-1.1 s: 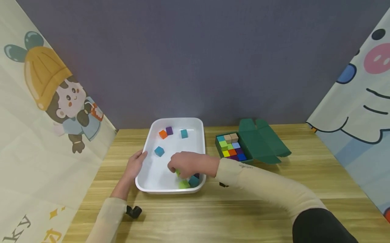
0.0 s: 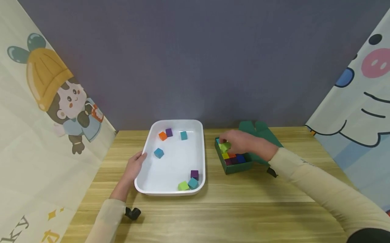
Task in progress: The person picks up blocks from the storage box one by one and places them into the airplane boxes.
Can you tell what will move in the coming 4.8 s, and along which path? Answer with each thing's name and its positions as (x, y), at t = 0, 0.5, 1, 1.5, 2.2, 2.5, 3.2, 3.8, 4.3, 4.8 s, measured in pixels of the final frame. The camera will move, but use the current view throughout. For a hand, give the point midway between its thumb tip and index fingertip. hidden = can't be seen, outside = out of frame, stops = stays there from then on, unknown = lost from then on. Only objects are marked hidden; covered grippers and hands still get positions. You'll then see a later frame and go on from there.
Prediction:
lime green cube: (183, 186) (183, 186) (183, 186) (183, 186) (183, 186) (183, 186) (183, 186) (179, 187) (183, 181) (202, 159)
right hand: (226, 149) (230, 145) (230, 145) (230, 146) (227, 148) (210, 157) (184, 186) (180, 191) (184, 185) (204, 164)

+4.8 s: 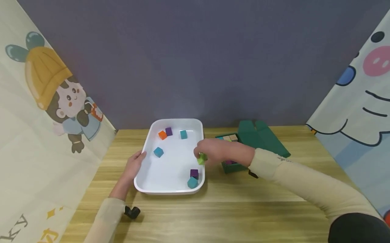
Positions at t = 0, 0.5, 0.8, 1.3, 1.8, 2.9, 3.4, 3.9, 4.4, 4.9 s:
lime green cube: (202, 159) (228, 145) (234, 141) (237, 141) stops
right hand: (204, 163) (229, 148) (235, 143) (238, 143) (237, 143) (236, 146) (225, 140) (185, 137) stops

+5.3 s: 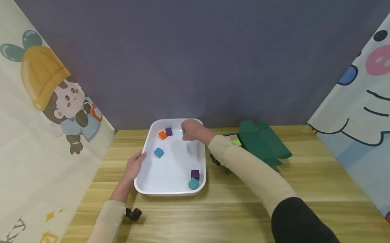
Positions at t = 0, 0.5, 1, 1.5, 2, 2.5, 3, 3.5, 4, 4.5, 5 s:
teal cube: (184, 132) (206, 138) (226, 148) (226, 150) stops
teal cube: (158, 153) (158, 153) (158, 153) (158, 153) (158, 153) (158, 153) (158, 153) (158, 153) (155, 153) (157, 153) (176, 153)
right hand: (188, 136) (206, 142) (226, 150) (228, 152) (226, 154) (227, 155) (206, 153) (163, 158) (156, 155) (158, 154) (175, 156)

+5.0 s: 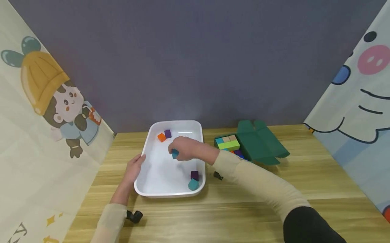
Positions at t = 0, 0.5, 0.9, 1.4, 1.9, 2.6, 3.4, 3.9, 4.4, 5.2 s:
teal cube: (175, 154) (213, 152) (234, 148) (232, 148) stops
teal cube: (193, 185) (193, 185) (193, 185) (193, 185) (193, 185) (193, 185) (193, 185) (188, 188) (201, 172) (239, 147)
right hand: (175, 157) (211, 155) (233, 150) (232, 151) (231, 154) (224, 158) (192, 191) (190, 189) (204, 175) (240, 150)

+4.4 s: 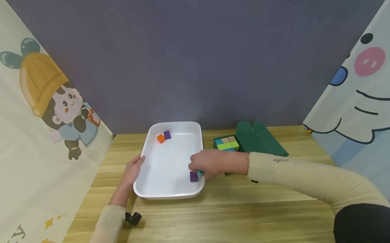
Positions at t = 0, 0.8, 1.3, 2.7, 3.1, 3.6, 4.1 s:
teal cube: (200, 173) (238, 147) (236, 148) hidden (238, 150) stops
right hand: (203, 176) (239, 150) (239, 150) (213, 160) (191, 177) stops

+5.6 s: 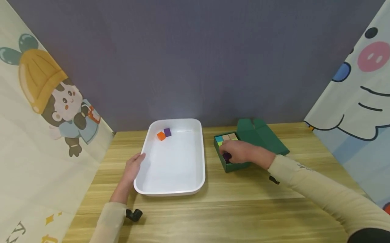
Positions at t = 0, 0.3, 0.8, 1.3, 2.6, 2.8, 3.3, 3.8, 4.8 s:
orange cube: (161, 136) (161, 136) (161, 136) (161, 136) (168, 146) (177, 150) (211, 156) (236, 154) (234, 154)
right hand: (228, 158) (228, 158) (194, 147) (160, 141) (169, 147) (177, 152) (210, 159) (236, 156) (237, 155)

